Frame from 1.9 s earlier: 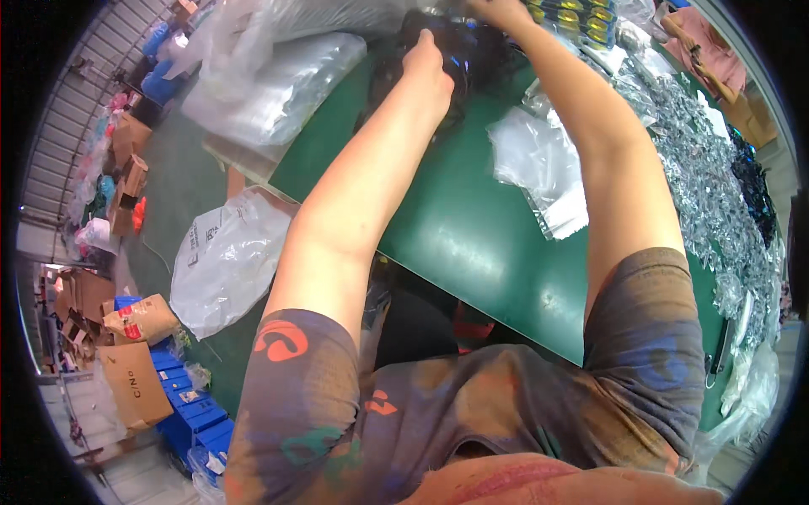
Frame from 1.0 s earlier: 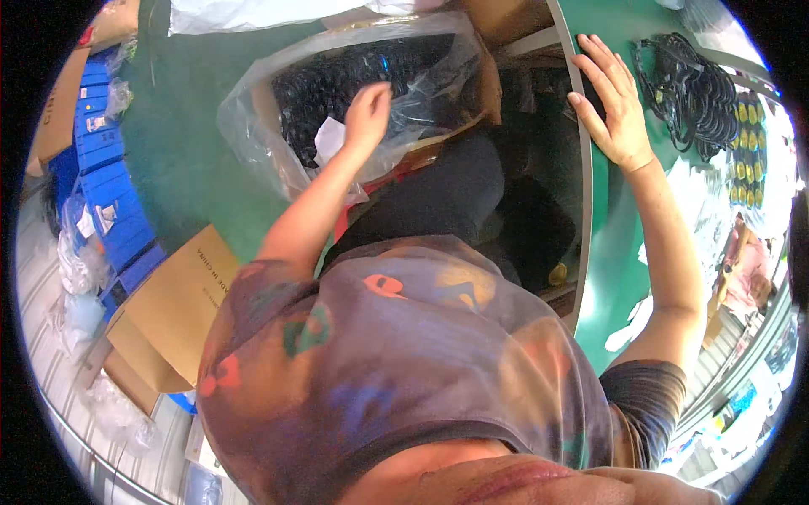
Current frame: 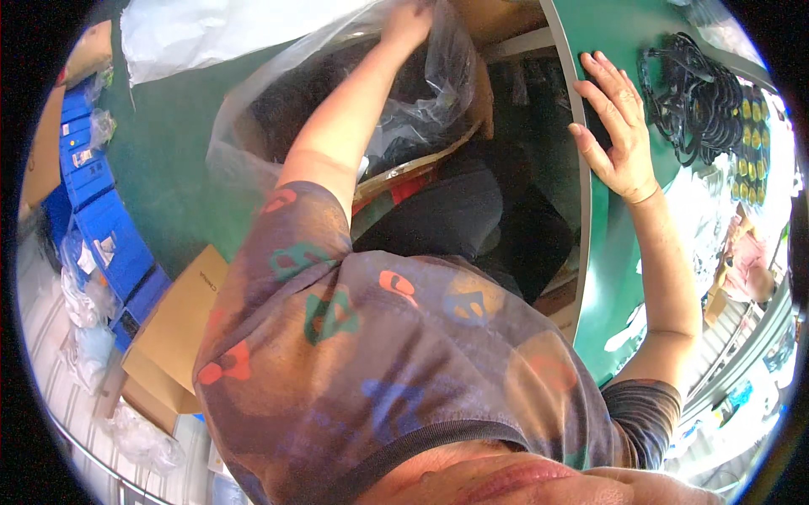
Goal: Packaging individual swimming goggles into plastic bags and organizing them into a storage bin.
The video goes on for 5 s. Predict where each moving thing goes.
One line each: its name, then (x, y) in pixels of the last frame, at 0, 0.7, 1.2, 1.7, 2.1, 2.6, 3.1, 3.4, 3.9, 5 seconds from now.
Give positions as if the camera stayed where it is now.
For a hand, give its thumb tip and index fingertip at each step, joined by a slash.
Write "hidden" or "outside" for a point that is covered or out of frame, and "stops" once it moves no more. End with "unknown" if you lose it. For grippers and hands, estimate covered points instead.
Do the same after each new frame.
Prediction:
clear plastic liner bag: (354, 101) (338, 96) (353, 100) (353, 100) (353, 100) (353, 100) (353, 100) (353, 100) (353, 100) (352, 89)
handful of mirrored swimming goggles: hidden hidden hidden (406, 69) (337, 111) (326, 125) hidden (714, 77) (700, 59) (700, 59)
single pair of black swimming goggles: hidden hidden hidden hidden hidden hidden (729, 183) (729, 183) (729, 183) (694, 160)
left hand: (435, 10)/(429, 8) (442, 65)/(406, 64) (435, 72)/(404, 63) (438, 78)/(424, 79) (339, 112)/(346, 107) (309, 144)/(342, 133) unknown

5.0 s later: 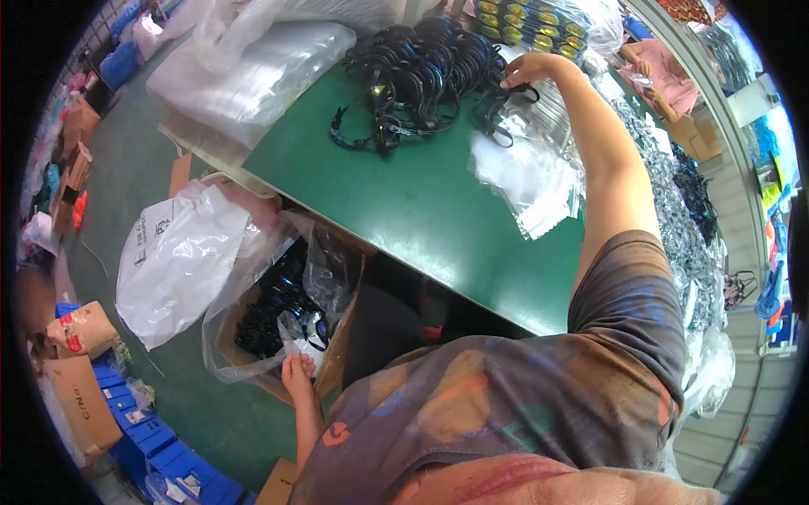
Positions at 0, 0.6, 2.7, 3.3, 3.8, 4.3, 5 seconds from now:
clear plastic liner bag: (281, 297) (283, 301) (298, 318) (301, 308) (294, 307) (287, 310) (291, 315)
single pair of black swimming goggles: (498, 104) (506, 74) hidden hidden hidden hidden hidden
single pair of mirrored swimming goggles: hidden hidden hidden (326, 302) (325, 308) (315, 343) (289, 121)
left hand: (295, 354)/(298, 353) (298, 350)/(301, 348) (318, 327)/(312, 331) (333, 316)/(327, 315) (318, 312)/(315, 312) (313, 322)/(312, 327) (273, 110)/(291, 100)
right hand: (503, 87)/(510, 80) (513, 85)/(504, 52) (348, 295)/(352, 291) (346, 296)/(352, 290) (339, 300)/(345, 293) (335, 301)/(339, 296) (333, 302)/(335, 297)

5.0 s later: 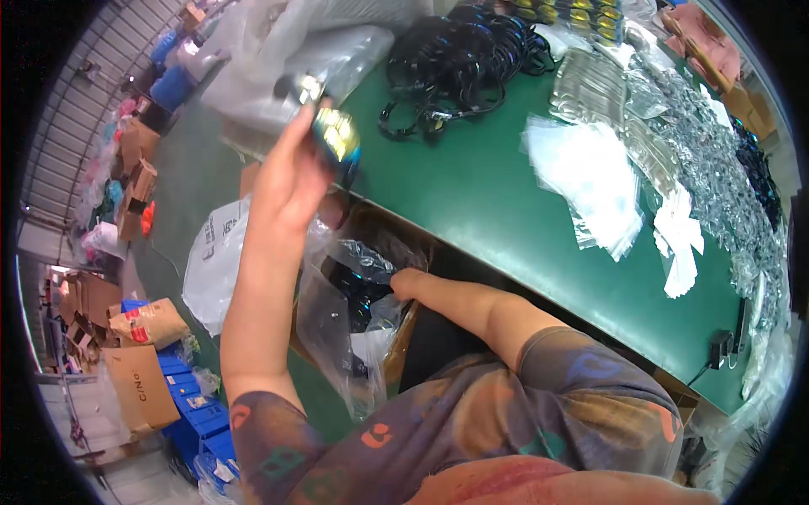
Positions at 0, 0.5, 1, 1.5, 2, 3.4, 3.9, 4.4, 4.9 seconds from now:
clear plastic liner bag: (354, 309) (368, 312) (375, 312) (369, 318) (350, 306) (350, 306) (350, 306) (350, 306) (360, 311)
white paper slip: (370, 346) (370, 346) (370, 346) (370, 346) (380, 349) (340, 275) (335, 267) (342, 283) (342, 283)
single pair of mirrored swimming goggles: (324, 120) (453, 106) hidden hidden hidden hidden hidden hidden hidden
left hand: (305, 112)/(322, 101) (382, 224)/(383, 213) (411, 349)/(404, 335) (419, 361)/(423, 359) (361, 341)/(356, 335) (333, 290)/(336, 289) (309, 273)/(317, 270) (342, 354)/(346, 353) (324, 353)/(321, 350)
right hand: (397, 297)/(400, 292) (406, 285)/(409, 283) (449, 228)/(453, 217) (446, 248)/(448, 252) (369, 300)/(368, 295) (384, 288)/(386, 285) (375, 292)/(380, 290) stops

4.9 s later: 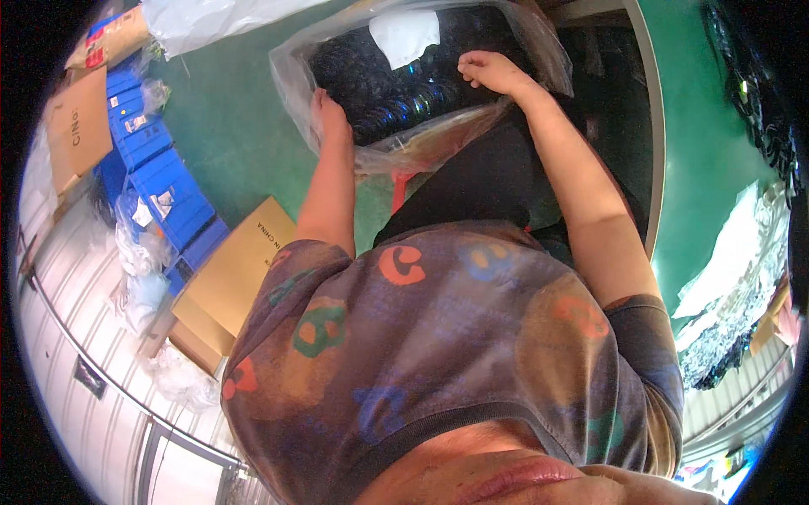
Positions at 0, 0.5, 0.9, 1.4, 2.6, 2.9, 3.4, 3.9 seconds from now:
left hand: (322, 95)/(319, 88) (325, 84)/(326, 84) (370, 78)/(359, 72) (407, 59)/(363, 66) (402, 66)/(369, 65) (395, 70)/(375, 66) (398, 72)/(384, 72) (397, 76)/(391, 74)
right hand: (456, 69)/(457, 67) (459, 70)/(459, 68) (465, 68)/(466, 71) (454, 69)/(456, 71) (445, 42)/(456, 41) (417, 47)/(438, 42) (407, 50)/(430, 49) (409, 46)/(416, 51)

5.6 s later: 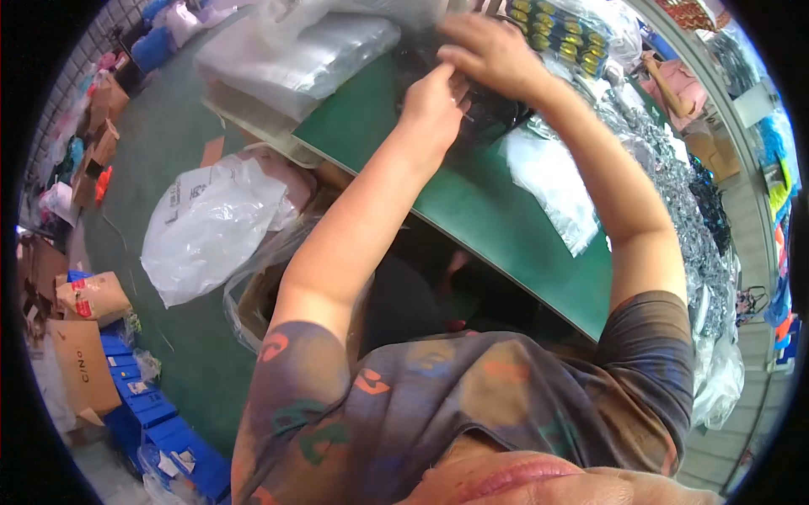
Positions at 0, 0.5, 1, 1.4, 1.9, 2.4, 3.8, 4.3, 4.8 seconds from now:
white paper slip: (270, 218) (270, 218) (270, 218) (342, 282) (345, 279) (348, 277) (336, 263) stops
bundle of black mirrored swimming goggles: (474, 88) (481, 110) (473, 101) stops
large stack of black mirrored swimming goggles: hidden (324, 267) (324, 267) (324, 267) (315, 271) (318, 276) (334, 268) (349, 239) (327, 262)
left hand: (455, 58)/(461, 65) (337, 305)/(340, 298) (290, 339)/(291, 336) (310, 351)/(311, 354) (314, 347)/(307, 352) (320, 353)/(318, 355) (344, 313)/(334, 326) (346, 293)/(337, 304) (346, 296)/(342, 301)
right hand: (461, 49)/(464, 28) (457, 47)/(457, 35) (252, 202)/(248, 200) (339, 270)/(342, 247) (351, 277)/(353, 246) (349, 262)/(353, 247) (384, 241)/(388, 238) (391, 253)/(396, 258) (372, 237)/(372, 236)

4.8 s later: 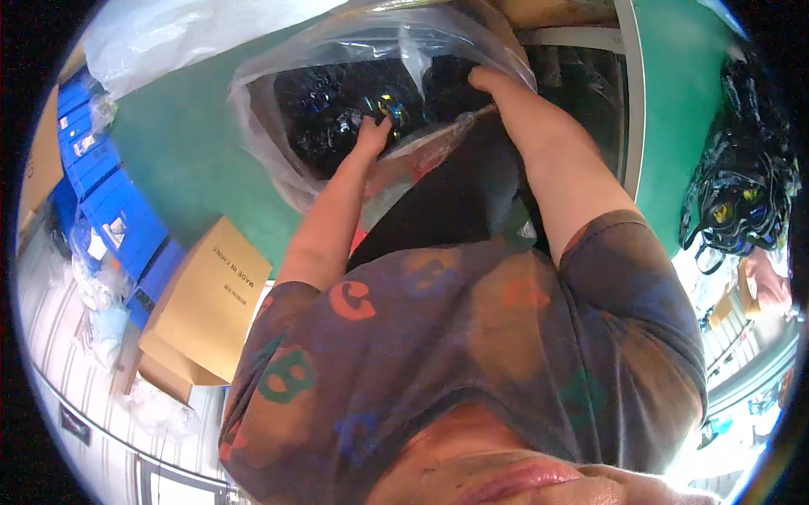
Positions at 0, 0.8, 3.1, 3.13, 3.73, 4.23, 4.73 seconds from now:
large stack of black mirrored swimming goggles: (432, 98) (463, 90) (730, 258) (729, 256) (736, 229) (743, 256) (743, 256)
left hand: (402, 112)/(391, 109) (438, 83)/(440, 86) (700, 231)/(694, 194) (705, 219)/(698, 189) (691, 273)/(706, 240) (364, 133)/(366, 124) (401, 132)/(401, 133)
right hand: (484, 74)/(482, 70) (482, 62)/(483, 64) (746, 255)/(770, 247) (744, 265)/(767, 255) (727, 222)/(755, 222) (648, 237)/(667, 225) (637, 211)/(648, 186)

